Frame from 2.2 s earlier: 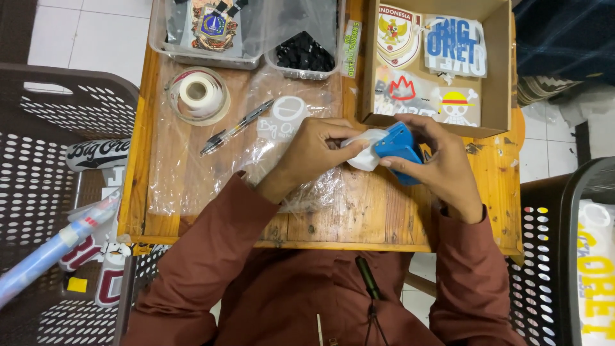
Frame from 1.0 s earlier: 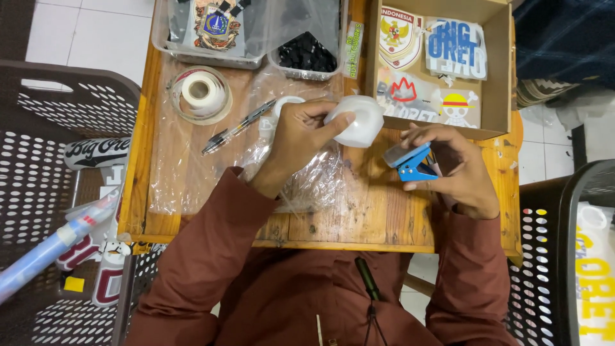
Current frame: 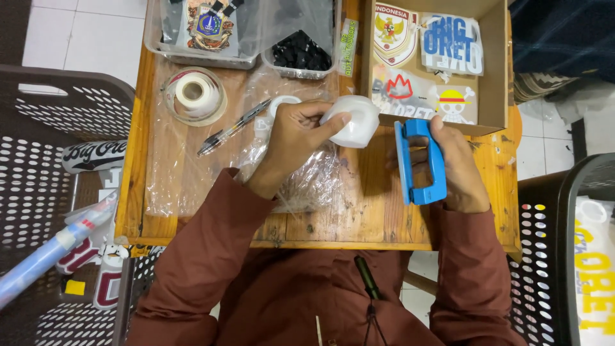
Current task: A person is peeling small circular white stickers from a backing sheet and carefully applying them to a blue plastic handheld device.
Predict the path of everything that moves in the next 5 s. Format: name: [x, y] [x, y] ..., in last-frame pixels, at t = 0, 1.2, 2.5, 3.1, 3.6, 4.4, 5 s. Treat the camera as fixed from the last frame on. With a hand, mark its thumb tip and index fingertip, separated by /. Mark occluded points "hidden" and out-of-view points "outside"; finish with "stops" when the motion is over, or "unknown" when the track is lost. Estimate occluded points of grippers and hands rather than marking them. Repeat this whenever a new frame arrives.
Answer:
blue hole punch: [421, 161] [389, 173] stops
large round white stickers: [353, 121] [359, 128] [363, 137] [367, 135] [362, 123] [366, 130] [363, 126]
left hand: [347, 119]/[347, 113] [352, 127]/[355, 121] [360, 137]/[362, 130] [355, 132]/[359, 124] [350, 121]/[350, 115] [356, 125]/[356, 115] [354, 120]/[352, 112]
right hand: [433, 110]/[411, 141] [369, 154]/[380, 138] [381, 140]/[386, 127] [384, 138]/[389, 131] [410, 123]/[413, 120] [388, 137]/[390, 127] [387, 133]/[388, 125]

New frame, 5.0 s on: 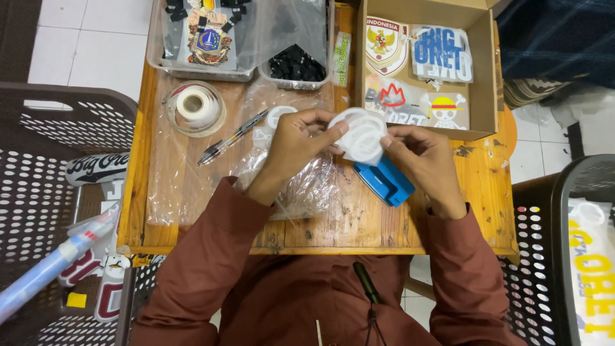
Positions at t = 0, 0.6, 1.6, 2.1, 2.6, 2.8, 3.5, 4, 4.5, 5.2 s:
large round white stickers: [357, 134] [355, 128] [307, 160] [320, 171] stops
small square white logo stickers: hidden [367, 146] [371, 142] [365, 137] [363, 133] [363, 134] [367, 131] [367, 130] [371, 127] [371, 124]
left hand: [348, 128]/[346, 121] [345, 125]/[344, 116] [293, 149]/[298, 135] [352, 135]/[360, 116] [351, 135]/[358, 124] [352, 137]/[359, 124] [357, 155]/[363, 99] [358, 155]/[362, 101] [355, 137]/[362, 107] [358, 137]/[360, 105]
right hand: [381, 140]/[381, 132] [380, 140]/[380, 136] [386, 137]/[387, 134] [380, 132]/[381, 127] [380, 132]/[381, 120] [378, 135]/[383, 119] [383, 134]/[389, 114] [381, 135]/[388, 117] stops

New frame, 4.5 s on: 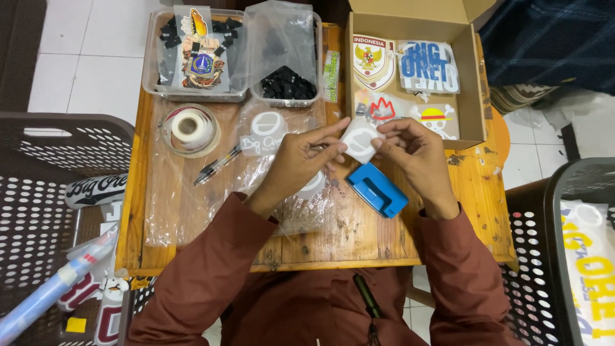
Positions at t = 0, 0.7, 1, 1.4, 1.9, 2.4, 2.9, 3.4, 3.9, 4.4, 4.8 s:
left hand: [344, 151]/[349, 123] [347, 151]/[348, 120] [349, 147]/[347, 123] [354, 156]/[345, 113] [355, 160]/[348, 113] [346, 146]/[339, 110] [346, 149]/[341, 114] [347, 151]/[340, 113] [349, 152]/[342, 113] [346, 143]/[340, 111] [345, 144]/[343, 119]
right hand: [375, 145]/[380, 128] [374, 148]/[380, 132] [374, 146]/[380, 131] [375, 144]/[381, 130] [375, 142]/[381, 126] [405, 124]/[406, 123] [412, 118]/[413, 106] [407, 125]/[412, 118] [399, 128]/[395, 123] [377, 138]/[378, 138] [379, 136]/[378, 139]

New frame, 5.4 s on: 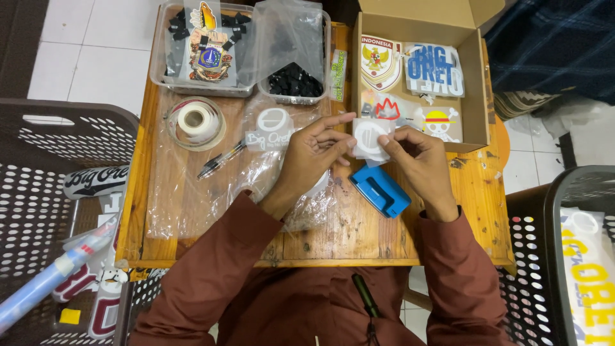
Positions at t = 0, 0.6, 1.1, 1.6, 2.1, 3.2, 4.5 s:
left hand: [353, 143]/[352, 116] [353, 143]/[352, 117] [356, 146]/[352, 115] [356, 146]/[352, 116] [358, 151]/[357, 119] [357, 150]/[358, 123] [347, 138]/[350, 135]
right hand: [383, 139]/[382, 145] [379, 139]/[382, 145] [374, 140]/[378, 147] [377, 141]/[378, 148] [372, 143]/[375, 149] [373, 143]/[375, 152] [374, 146]/[385, 125]

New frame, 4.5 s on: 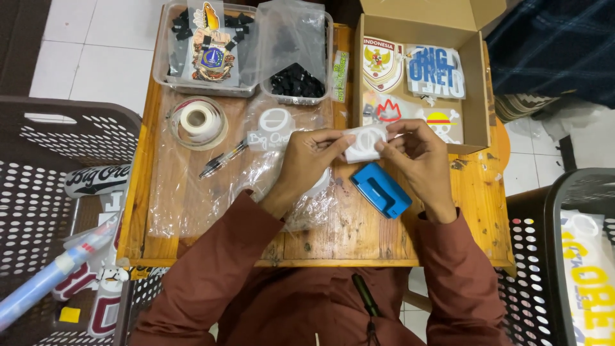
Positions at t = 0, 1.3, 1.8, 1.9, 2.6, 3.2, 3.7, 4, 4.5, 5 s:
blue hole punch: [381, 190] [381, 190] [381, 190] [381, 190] [381, 190] [388, 172] [393, 163] [382, 165] stops
small square white logo stickers: [365, 143] [369, 144] [368, 142] [368, 142] [359, 139] [350, 128] [357, 136] [359, 144] [355, 150] [358, 163]
left hand: [348, 139]/[352, 135] [355, 141]/[357, 116] [354, 143]/[353, 120] [354, 144]/[353, 120] [348, 137]/[347, 129] [339, 128]/[339, 120] [344, 135]/[343, 127] [353, 141]/[355, 133] [349, 150]/[355, 141] [351, 162]/[359, 156]
right hand: [376, 146]/[387, 125] [375, 151]/[396, 121] [373, 151]/[391, 123] [371, 151]/[389, 126] [373, 153]/[376, 143] [388, 160]/[396, 156] [397, 144]/[412, 130] [378, 156]/[396, 122] [372, 175]/[405, 131] [372, 174]/[405, 145]

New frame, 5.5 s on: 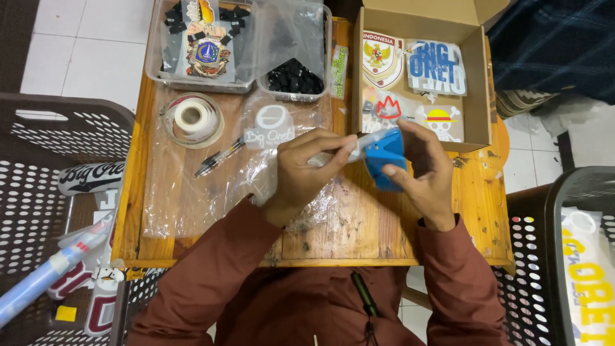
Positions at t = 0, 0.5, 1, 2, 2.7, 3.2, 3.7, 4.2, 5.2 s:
blue hole punch: [385, 160] [372, 171] [387, 170] [392, 176] [383, 173] [389, 168] [391, 169] [390, 167] [379, 190]
small square white logo stickers: [357, 147] [358, 129] [360, 143] [361, 150] [360, 144] [360, 160] [364, 164] [364, 161] [355, 133]
left hand: [350, 148]/[352, 138] [346, 137]/[343, 126] [349, 143]/[349, 133] [354, 149]/[352, 150] [353, 150]/[348, 149] [362, 164]/[362, 160] [364, 169]/[365, 163] [364, 165]/[363, 161] [346, 138]/[340, 142]
right hand: [381, 166]/[403, 121] [383, 153]/[385, 129] [391, 147]/[386, 124] [394, 134]/[374, 143] [380, 158]/[381, 131] [377, 191]/[394, 146] [377, 192]/[393, 153] [378, 187]/[394, 147] [363, 193]/[365, 159]

